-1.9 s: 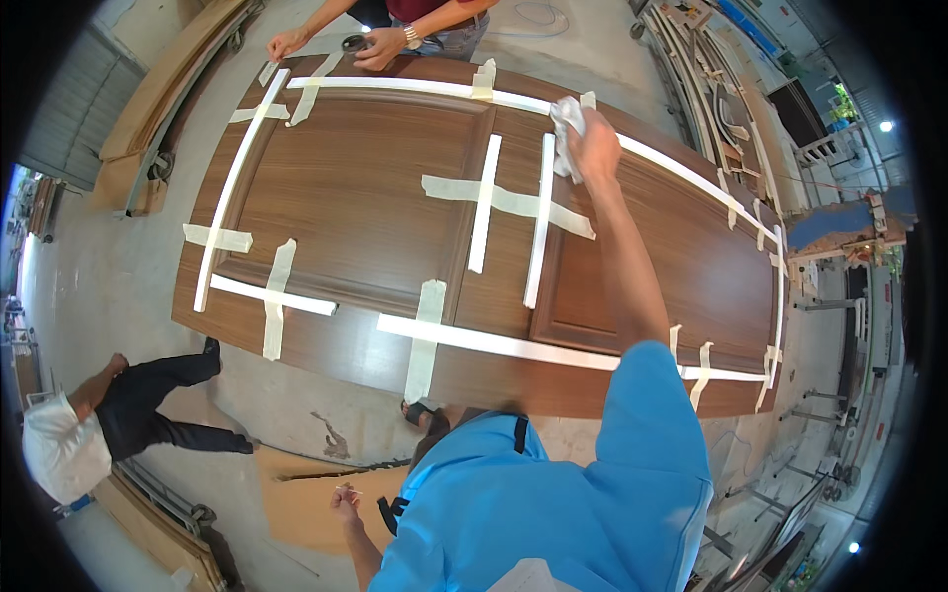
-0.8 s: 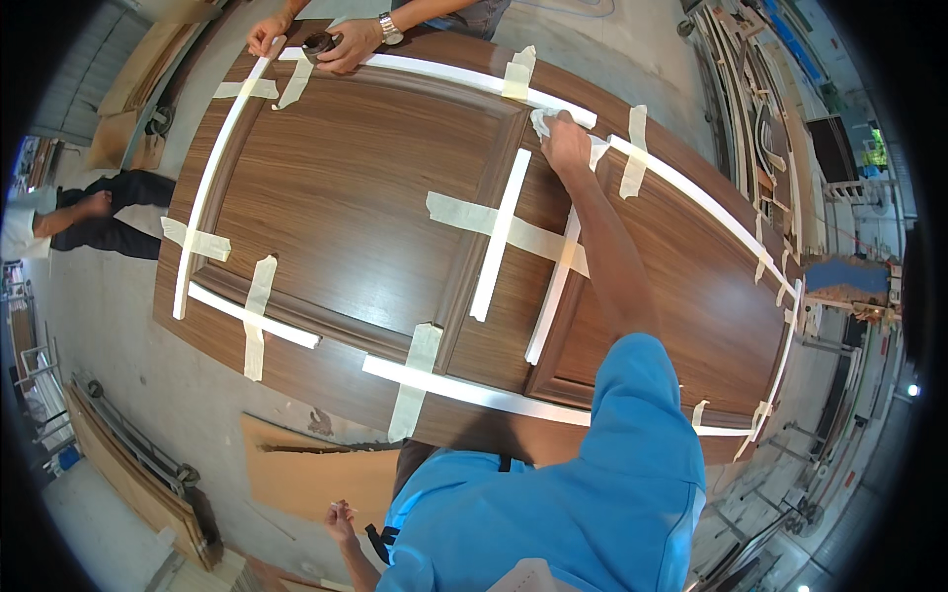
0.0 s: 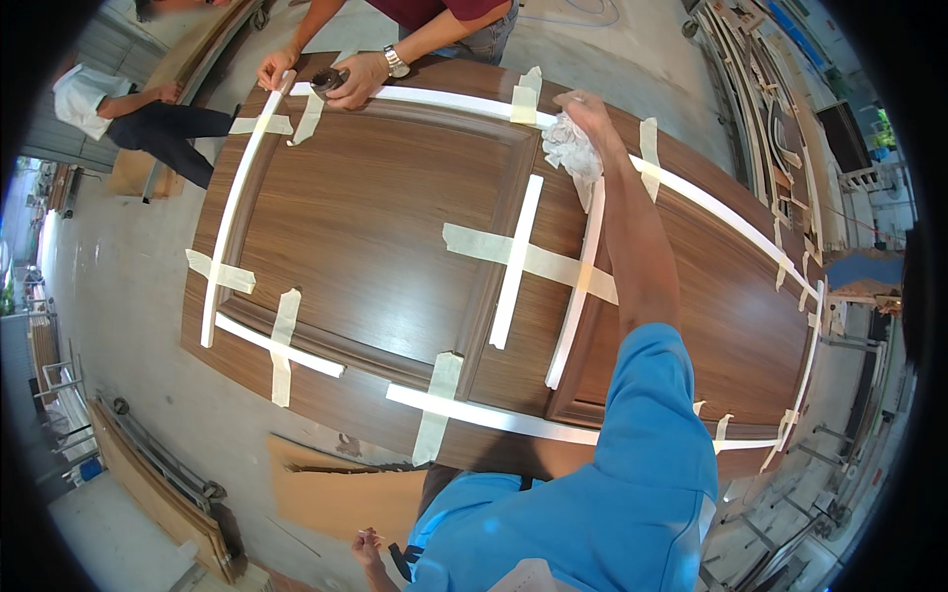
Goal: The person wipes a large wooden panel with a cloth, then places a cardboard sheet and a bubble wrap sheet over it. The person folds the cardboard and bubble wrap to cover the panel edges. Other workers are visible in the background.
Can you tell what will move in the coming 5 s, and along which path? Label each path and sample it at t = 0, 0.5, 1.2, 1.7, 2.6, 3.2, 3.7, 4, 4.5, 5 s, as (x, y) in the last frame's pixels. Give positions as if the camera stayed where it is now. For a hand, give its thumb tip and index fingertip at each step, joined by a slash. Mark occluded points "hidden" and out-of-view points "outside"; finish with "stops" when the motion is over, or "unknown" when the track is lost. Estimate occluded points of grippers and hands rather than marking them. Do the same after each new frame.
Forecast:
crumpled white cloth: (570, 148) (550, 146) (579, 151) (581, 153) (584, 181) (542, 383) (530, 378) (528, 376) (544, 390) (483, 403)
small thin white stick: (369, 536) (365, 542) (375, 531) (380, 529) (390, 503) (375, 485) (375, 485) (369, 489) (365, 482) (373, 485)
left hand: (367, 530)/(371, 531) (366, 535)/(369, 536) (371, 526)/(375, 525) (376, 525)/(380, 524) (386, 499)/(392, 502) (375, 479)/(380, 479) (370, 480)/(375, 479) (367, 485)/(371, 483) (362, 477)/(368, 479) (371, 481)/(375, 480)
right hand: (555, 98)/(563, 98) (524, 104)/(527, 108) (529, 148)/(527, 143) (537, 162)/(526, 153) (567, 139)/(558, 124) (531, 342)/(535, 334) (528, 395)/(530, 370) (536, 392)/(526, 375) (564, 395)/(555, 375) (514, 401)/(495, 391)

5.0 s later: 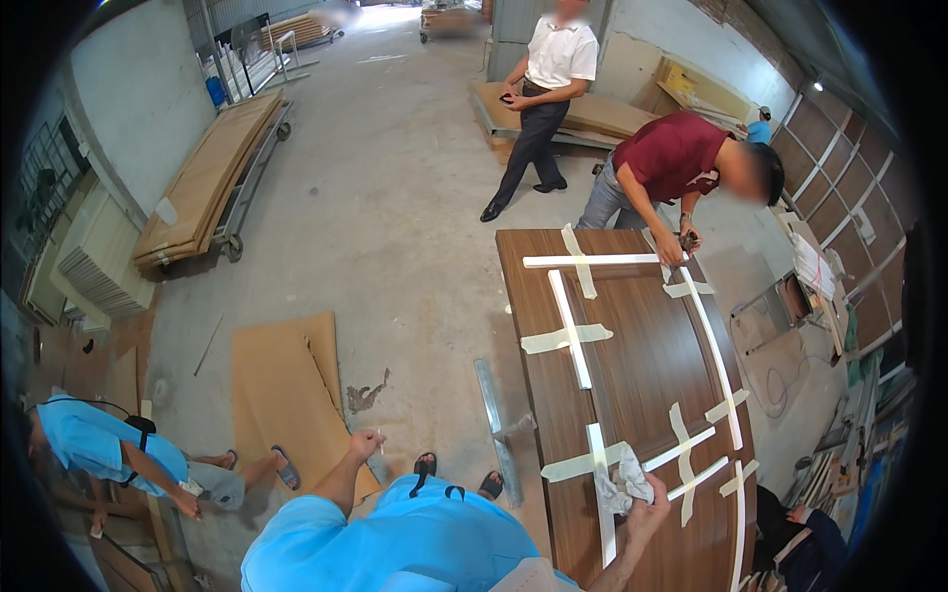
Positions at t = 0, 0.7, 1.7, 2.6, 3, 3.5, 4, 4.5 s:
crumpled white cloth: (624, 480) (525, 440) (511, 315) (490, 282) (475, 267) (493, 281) (498, 290) (496, 271)
small thin white stick: (378, 441) (343, 453) (340, 364) (379, 269) (361, 270) (388, 266) (370, 276) (367, 292)
left hand: (382, 438)/(384, 441) (343, 448)/(346, 453) (343, 360)/(346, 364) (380, 267)/(383, 270) (363, 267)/(367, 269) (391, 261)/(392, 266) (369, 273)/(375, 276) (367, 289)/(369, 291)
right hand: (639, 492)/(643, 478) (547, 431)/(536, 415) (523, 319)/(529, 302) (504, 280)/(511, 277) (487, 268)/(494, 264) (506, 286)/(514, 281) (511, 291)/(520, 288) (510, 267)/(513, 261)

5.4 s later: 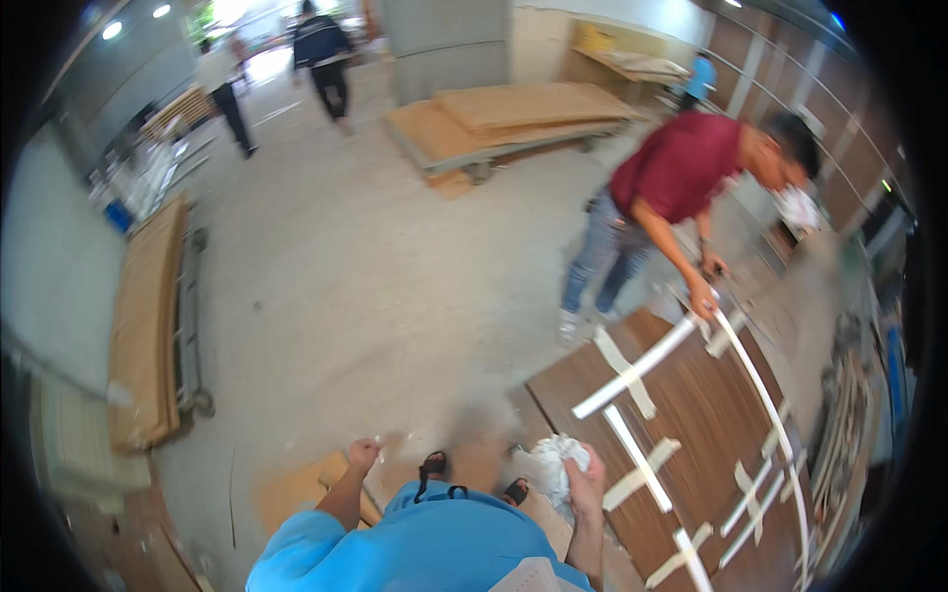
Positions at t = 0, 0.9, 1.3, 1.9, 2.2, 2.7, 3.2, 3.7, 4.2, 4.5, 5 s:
crumpled white cloth: (555, 466) (601, 441) (664, 398) (619, 392) (604, 414) (685, 200) (568, 228) (589, 297) (623, 254) (651, 283) (710, 340)
small thin white stick: (378, 450) (354, 458) (366, 435) (476, 401) (509, 378) (463, 319) (391, 307) (447, 259) (535, 219) (569, 216) (620, 201)
left hand: (380, 446)/(379, 449) (351, 456)/(353, 457) (367, 428)/(370, 430) (480, 400)/(479, 402) (509, 379)/(506, 382) (462, 326)/(464, 328) (394, 307)/(393, 311) (451, 258)/(448, 262) (538, 219)/(536, 223) (571, 216)/(569, 218) (620, 200)/(618, 204)
right hand: (565, 458)/(567, 445) (615, 439)/(619, 428) (676, 396)/(681, 389) (633, 379)/(629, 376) (615, 398)/(611, 395) (693, 177)/(712, 154) (572, 215)/(573, 215) (595, 288)/(596, 289) (627, 251)/(630, 251) (656, 284)/(660, 289) (702, 340)/(709, 341)

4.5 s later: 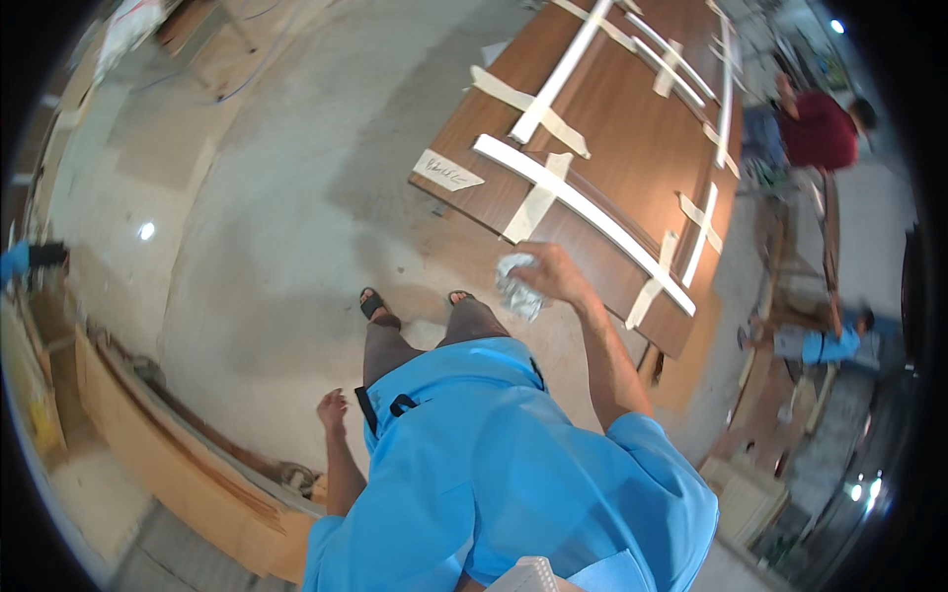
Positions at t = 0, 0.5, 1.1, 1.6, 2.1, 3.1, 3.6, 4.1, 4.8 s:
crumpled white cloth: (518, 286) (544, 149) (529, 145) (526, 143) (522, 143) (525, 148) (606, 168) (554, 239) (495, 437)
small thin white stick: (339, 394) (260, 336) (289, 360) (294, 362) (294, 357) (290, 351) (287, 361) (275, 342) (286, 299)
left hand: (337, 391)/(340, 391) (261, 338)/(267, 336) (287, 354)/(290, 354) (291, 353)/(295, 355) (292, 350)/(295, 351) (286, 343)/(290, 343) (284, 351)/(286, 357) (276, 332)/(275, 337) (285, 294)/(291, 293)
right hand: (516, 276)/(512, 263) (552, 166)/(546, 151) (539, 165)/(525, 156) (536, 164)/(525, 153) (531, 158)/(523, 149) (543, 164)/(526, 152) (617, 162)/(611, 154) (552, 236)/(563, 226) (505, 430)/(508, 425)

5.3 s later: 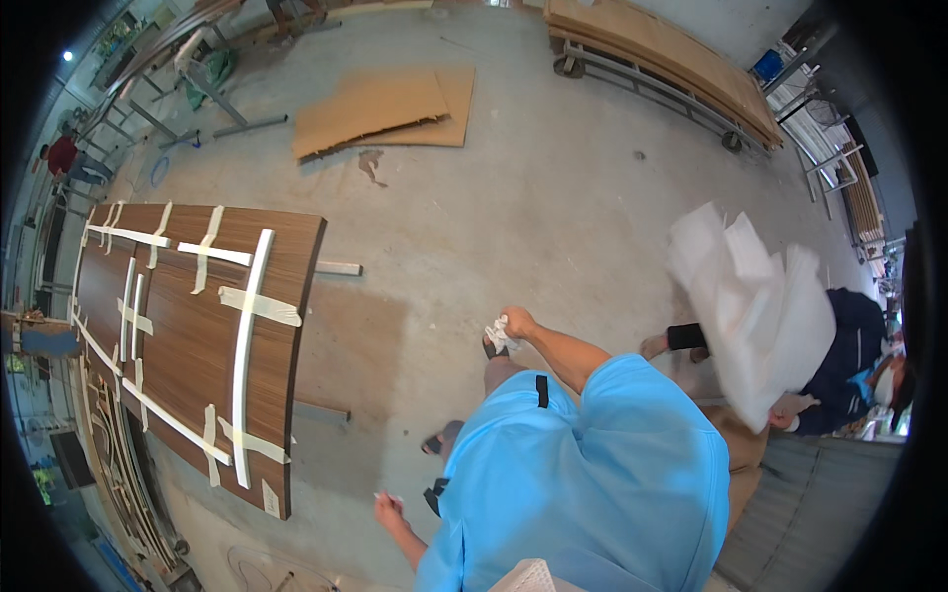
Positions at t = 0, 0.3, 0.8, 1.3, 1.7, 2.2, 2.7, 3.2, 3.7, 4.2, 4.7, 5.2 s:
crumpled white cloth: (501, 334) (489, 313) (534, 289) (546, 272) (535, 119) (419, 106) (309, 107) (207, 128) (205, 117) (155, 141) (119, 163) (124, 104)
small thin white stick: (388, 496) (357, 383) (379, 147) (385, 113) (334, 136) (256, 141) (199, 158) (138, 151) (100, 168) (89, 172) (84, 191) (94, 121)
left hand: (383, 493)/(387, 496) (353, 391)/(360, 390) (373, 170)/(368, 177) (377, 134)/(370, 141) (336, 164)/(334, 172) (270, 157)/(273, 160) (214, 171)/(216, 172) (151, 162)/(155, 164) (114, 171)/(116, 172) (100, 177)/(102, 178) (88, 199)/(90, 200) (102, 124)/(104, 124)
right hand: (503, 327)/(500, 320) (484, 295)/(485, 296) (531, 286)/(536, 279) (540, 266)/(549, 276) (533, 114)/(537, 119) (416, 102)/(423, 103) (306, 105)/(307, 107) (204, 127)/(205, 129) (199, 121)/(204, 119) (179, 130)/(184, 130) (118, 163)/(121, 162) (124, 101)/(124, 101)

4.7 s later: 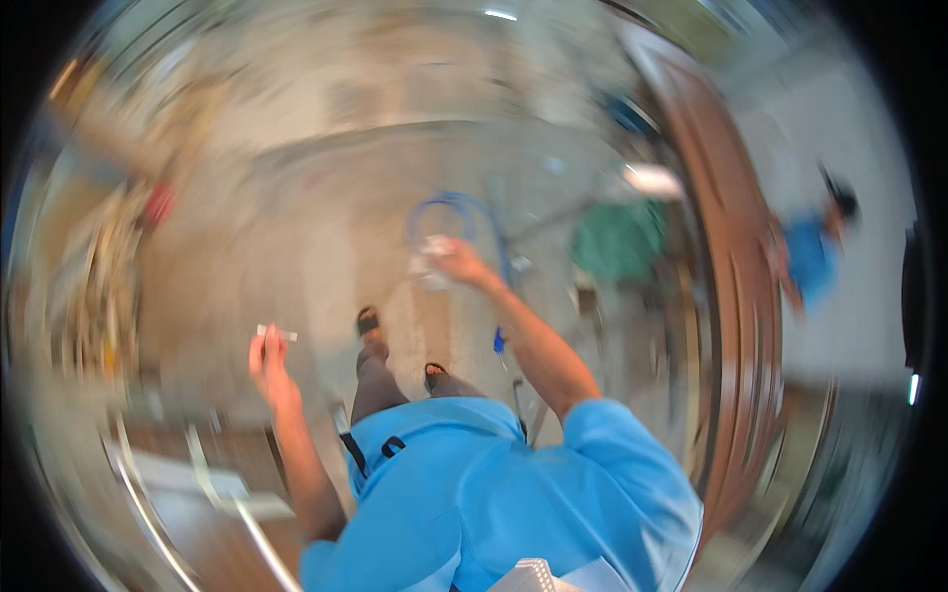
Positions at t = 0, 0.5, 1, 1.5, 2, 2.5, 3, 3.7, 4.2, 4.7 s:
crumpled white cloth: (434, 262) (630, 283) (741, 221) (741, 217) (756, 242) (539, 91) (332, 93) (396, 89) (359, 101) (363, 44)
small thin white stick: (277, 333) (596, 147) (699, 166) (714, 172) (714, 172) (714, 172) (712, 176) (713, 224) (713, 210) (586, 31)
left hand: (274, 331)/(276, 328) (567, 152)/(566, 151) (686, 168)/(685, 167) (682, 165)/(678, 161) (708, 186)/(713, 178) (527, 107)/(527, 98) (330, 87)/(328, 90) (393, 85)/(390, 89) (359, 97)/(348, 104) (361, 47)/(367, 46)
right hand: (433, 260)/(439, 261) (641, 276)/(639, 273) (733, 253)/(751, 258) (731, 234)/(741, 231) (757, 251)/(761, 245) (567, 102)/(564, 92) (712, 177)/(715, 181) (713, 223)/(715, 229) (713, 219)/(715, 208) (584, 45)/(583, 42)

